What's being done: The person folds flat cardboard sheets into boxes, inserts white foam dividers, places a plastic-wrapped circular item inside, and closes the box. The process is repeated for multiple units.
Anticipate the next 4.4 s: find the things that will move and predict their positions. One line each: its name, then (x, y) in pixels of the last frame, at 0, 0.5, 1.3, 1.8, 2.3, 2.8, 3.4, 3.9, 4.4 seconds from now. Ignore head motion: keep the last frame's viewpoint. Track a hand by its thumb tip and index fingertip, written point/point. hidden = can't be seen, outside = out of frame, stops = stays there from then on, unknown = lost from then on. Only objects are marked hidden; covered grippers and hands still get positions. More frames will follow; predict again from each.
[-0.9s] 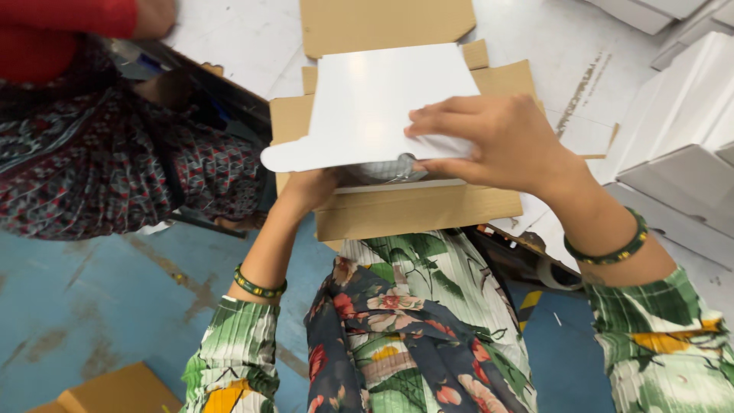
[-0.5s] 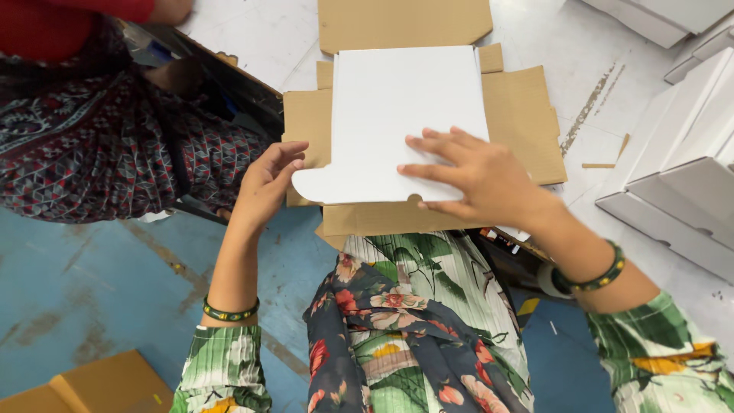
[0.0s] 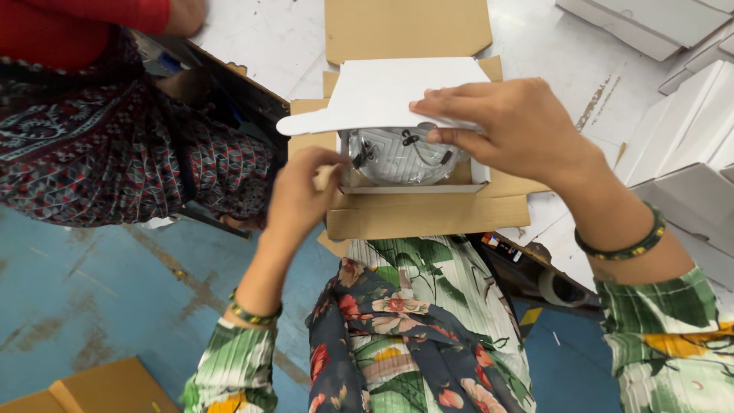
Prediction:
white cardboard box: (413, 126) (408, 122) (411, 121) (410, 129) (411, 133) (417, 134) (445, 141) (443, 143) (439, 145)
left hand: (337, 170)/(340, 159) (361, 112)/(359, 97) (399, 165)/(397, 138) (412, 287)/(419, 256) (341, 203)/(326, 182) (340, 198)/(344, 198) (390, 221)/(390, 218) (386, 227)/(377, 214) (386, 225)/(377, 211)
right hand: (434, 141)/(421, 109) (424, 131)/(416, 99) (418, 191)/(392, 154) (407, 211)/(391, 176) (487, 213)/(502, 177) (496, 203)/(521, 168) (539, 189)/(544, 161) (541, 189)/(532, 174) (529, 197)/(528, 173)

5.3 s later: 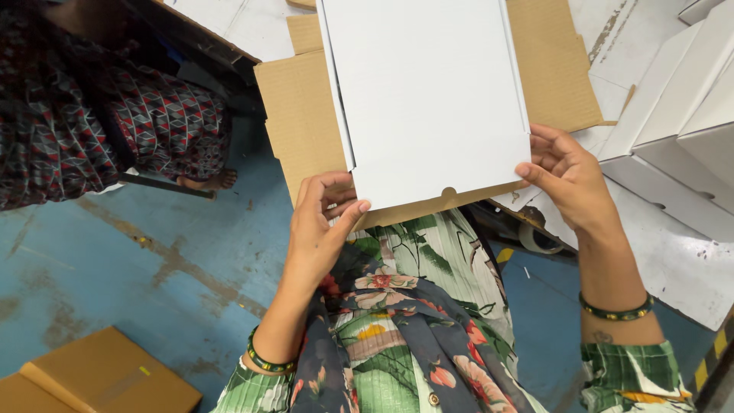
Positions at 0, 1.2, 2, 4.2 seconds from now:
white cardboard box: (424, 94) (441, 69) outside outside
left hand: (367, 200)/(349, 177) (372, 187)/(331, 107) outside outside
right hand: (520, 167)/(525, 126) (581, 117)/(578, 68) outside outside

